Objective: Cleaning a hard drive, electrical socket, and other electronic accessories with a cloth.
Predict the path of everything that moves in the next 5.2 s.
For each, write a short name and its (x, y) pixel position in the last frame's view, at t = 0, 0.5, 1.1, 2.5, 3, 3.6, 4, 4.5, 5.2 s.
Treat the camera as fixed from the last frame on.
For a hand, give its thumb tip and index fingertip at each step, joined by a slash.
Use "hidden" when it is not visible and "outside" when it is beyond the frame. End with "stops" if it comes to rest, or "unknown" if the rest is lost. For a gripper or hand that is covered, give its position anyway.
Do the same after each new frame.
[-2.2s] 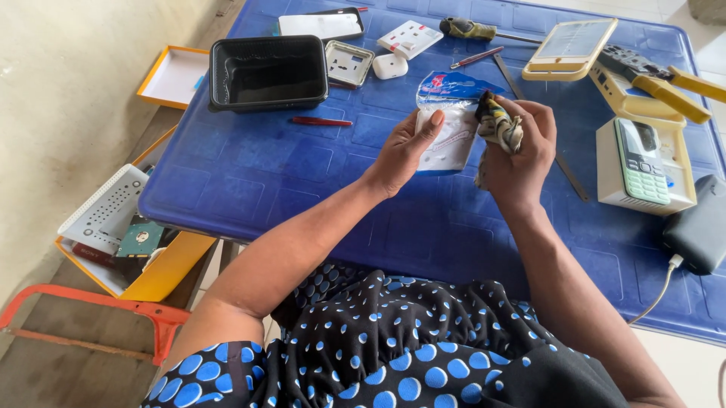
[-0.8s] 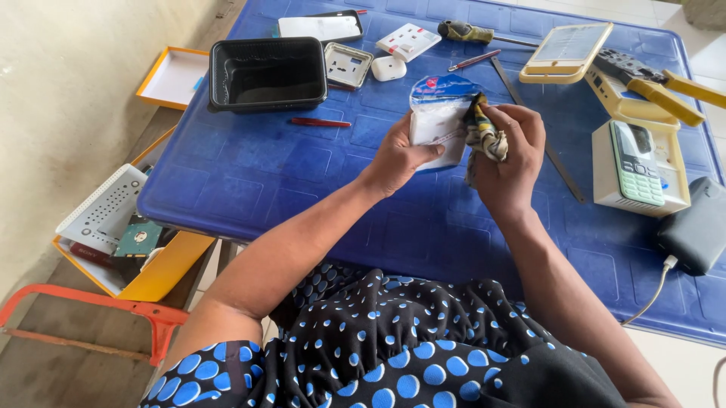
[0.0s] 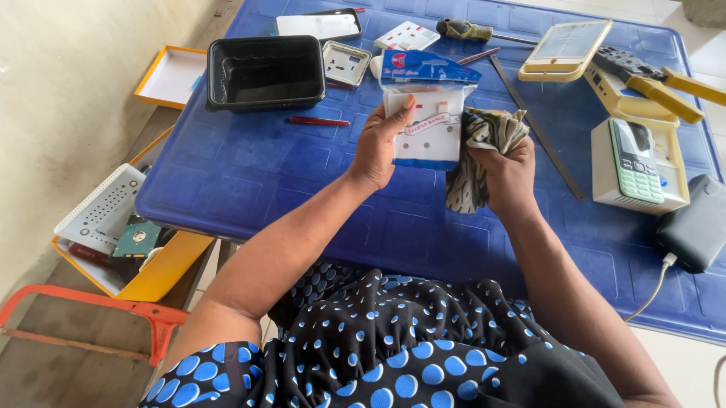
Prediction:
socket in clear and blue plastic packet: (425, 113) (422, 113) (427, 126) (431, 139) (416, 118) (407, 113) (406, 113) (399, 108) (310, 161)
patterned cleaning cloth: (481, 150) (476, 155) (458, 161) (476, 149) (467, 151) (446, 163) (442, 165) (452, 159) (376, 188)
left hand: (410, 101)/(424, 103) (415, 97)/(411, 91) (433, 122)/(442, 102) (429, 141)/(450, 138) (400, 110)/(452, 103) (396, 106)/(438, 98) (395, 109)/(436, 96) (380, 103)/(429, 96) (294, 165)/(330, 135)
right hand: (470, 143)/(473, 128) (464, 149)/(464, 131) (450, 160)/(446, 129) (471, 152)/(467, 123) (461, 151)/(461, 123) (437, 166)/(440, 143) (436, 167)/(434, 148) (444, 164)/(446, 145) (369, 190)/(360, 172)

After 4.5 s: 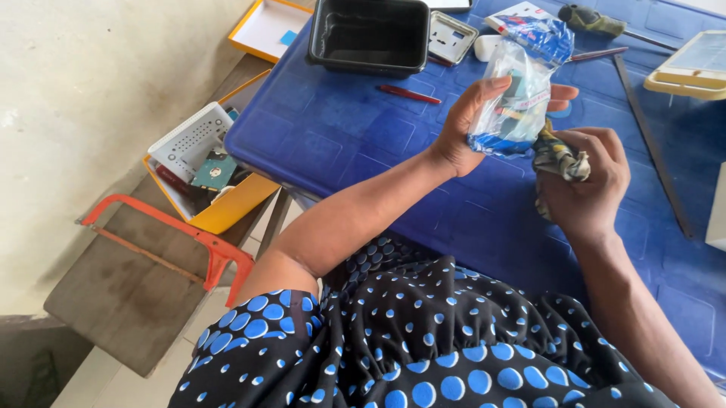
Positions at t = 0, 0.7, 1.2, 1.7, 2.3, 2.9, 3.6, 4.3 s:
socket in clear and blue plastic packet: (517, 91) (411, 129) (227, 114) (163, 148) (225, 148) hidden hidden hidden
patterned cleaning cloth: (558, 159) (473, 172) (400, 171) (381, 180) (361, 185) (432, 165) (564, 139) (564, 135)
white earbuds case: (487, 48) (487, 48) (487, 48) (487, 48) (487, 48) (487, 48) (487, 48) (531, 54)
left hand: (501, 80)/(555, 83) (398, 129)/(437, 106) (173, 102)/(244, 68) (130, 150)/(158, 133) (217, 140)/(219, 135) (184, 100)/(177, 92) (519, 74)/(514, 44) (529, 68)/(523, 40)
right hand: (546, 162)/(557, 142) (463, 172)/(461, 151) (391, 171)/(386, 149) (369, 175)/(365, 160) (353, 184)/(347, 171) (427, 156)/(425, 140) (569, 120)/(574, 103) (568, 119)/(572, 107)

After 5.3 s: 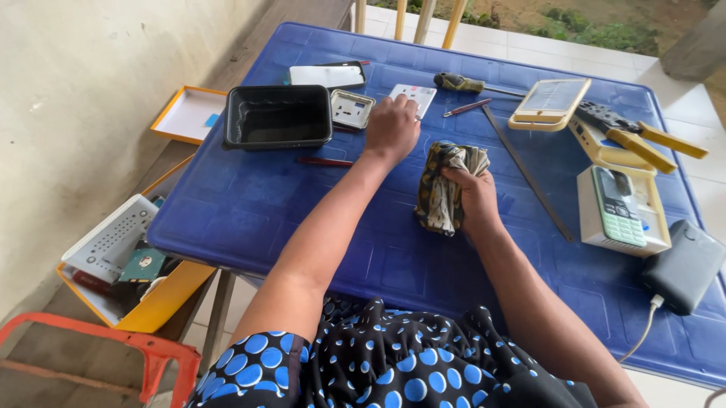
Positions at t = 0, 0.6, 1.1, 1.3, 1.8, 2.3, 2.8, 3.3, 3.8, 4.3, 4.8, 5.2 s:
patterned cleaning cloth: (447, 181) (447, 186) (459, 183) (452, 192) (449, 196) (454, 194) (438, 180) (453, 172) (464, 164) (445, 178) (436, 183) (455, 173)
white wall socket with red marks: (413, 99) (423, 91) (428, 145) (433, 153) (436, 156) (453, 150) (432, 134) (439, 144) (440, 151) (424, 139) (428, 138) (442, 148)
left hand: (419, 123)/(413, 110) (422, 96)/(416, 93) (409, 116)/(426, 138) (413, 123)/(432, 144) (415, 125)/(427, 145) (453, 151)/(424, 118) (419, 126)/(438, 117) (434, 135)/(449, 125) (438, 139)/(454, 125) (407, 123)/(440, 110) (410, 124)/(444, 113) (439, 145)/(455, 131)
right hand: (445, 170)/(445, 161) (446, 173)/(447, 163) (464, 160)/(461, 151) (466, 163)/(451, 156) (457, 156)/(446, 151) (472, 151)/(464, 149) (432, 181)/(437, 152) (450, 173)/(456, 147) (459, 158)/(472, 139) (440, 170)/(444, 153) (427, 181)/(435, 161) (449, 165)/(462, 145)

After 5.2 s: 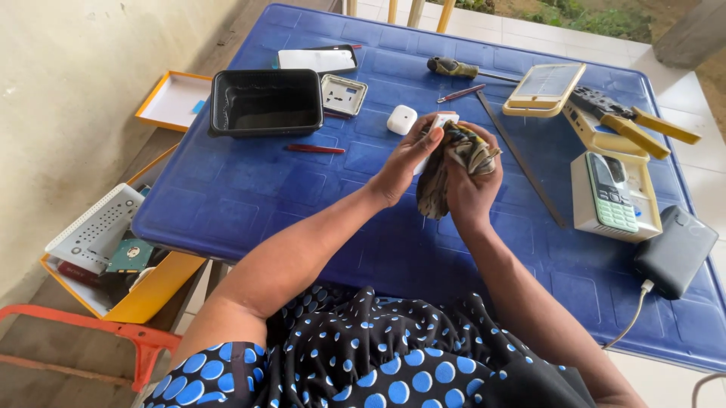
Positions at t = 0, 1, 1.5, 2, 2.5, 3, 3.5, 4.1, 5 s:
patterned cleaning cloth: (451, 159) (437, 171) (422, 181) (435, 170) (453, 158) (457, 157) (450, 161) (469, 151) (479, 148)
white wall socket with red marks: (438, 134) (435, 129) (423, 125) (418, 122) (421, 124) (420, 123) (432, 129) (437, 139) (445, 146)
left hand: (436, 130)/(452, 116) (415, 116)/(445, 119) (400, 108)/(437, 114) (407, 105)/(436, 105) (408, 106)/(443, 105) (406, 107)/(445, 105) (431, 120)/(444, 112) (440, 130)/(453, 117) (453, 149)/(463, 126)
right hand: (446, 150)/(459, 129) (429, 168)/(433, 138) (416, 182)/(412, 151) (426, 166)/(429, 141) (447, 153)/(450, 132) (451, 147)/(458, 128) (443, 159)/(446, 133) (466, 137)/(478, 122) (479, 133)/(484, 125)

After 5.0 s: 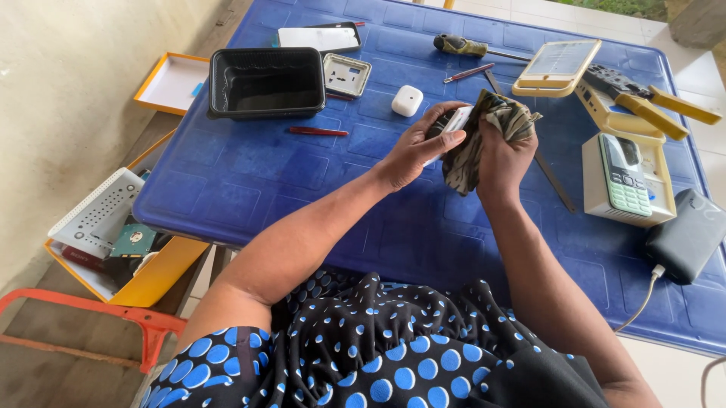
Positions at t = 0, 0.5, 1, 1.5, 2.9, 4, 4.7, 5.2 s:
patterned cleaning cloth: (485, 131) (467, 139) (443, 152) (423, 165) (438, 165) (430, 164) (430, 163) (437, 164)
white wall socket with red marks: (450, 129) (432, 116) (410, 99) (413, 98) (413, 88) (424, 93) (428, 94) (429, 86)
left hand: (459, 132)/(468, 108) (428, 105)/(448, 95) (397, 81)/(433, 76) (399, 87)/(423, 80) (415, 91)/(414, 69) (404, 79)/(425, 56) (412, 81)/(433, 58) (406, 71)/(427, 54)
right hand: (485, 115)/(491, 107) (464, 123)/(472, 111) (435, 149)/(440, 127) (419, 168)/(415, 140) (438, 139)/(434, 131) (421, 162)/(420, 141) (418, 163)/(417, 138) (424, 160)/(430, 137)

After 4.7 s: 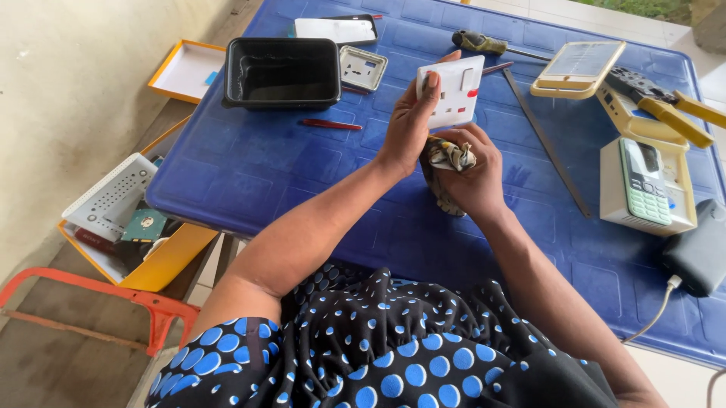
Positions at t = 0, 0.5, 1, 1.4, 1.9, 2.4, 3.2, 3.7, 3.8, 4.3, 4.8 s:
patterned cleaning cloth: (448, 162) (455, 164) (389, 186) (285, 204) (247, 214) (260, 208) (484, 152) (495, 151) (497, 149) (494, 150) (508, 140)
white wall socket with red marks: (450, 92) (451, 84) (316, 130) (163, 177) (52, 213) (96, 214) (148, 215) stops
white earbuds case: hidden hidden (425, 109) (425, 109) (425, 109) (425, 109) (425, 109) (433, 95) (432, 96) (477, 108) (476, 123)
left hand: (435, 78)/(457, 54) (429, 68)/(451, 51) (289, 116)/(315, 91) (153, 166)/(169, 138) (39, 204)/(43, 180) (153, 224)/(161, 201) (207, 109)/(212, 96) (446, 107)/(436, 90) (441, 112)/(438, 91) (471, 84)/(496, 104) (479, 96)/(497, 110)
right hand: (435, 162)/(437, 136) (442, 159)/(449, 136) (375, 182)/(375, 132) (284, 212)/(244, 157) (231, 220)/(209, 174) (252, 214)/(226, 169) (473, 135)/(484, 109) (494, 129)/(501, 127) (494, 128)/(499, 126) (482, 140)/(497, 118) (502, 124)/(516, 111)

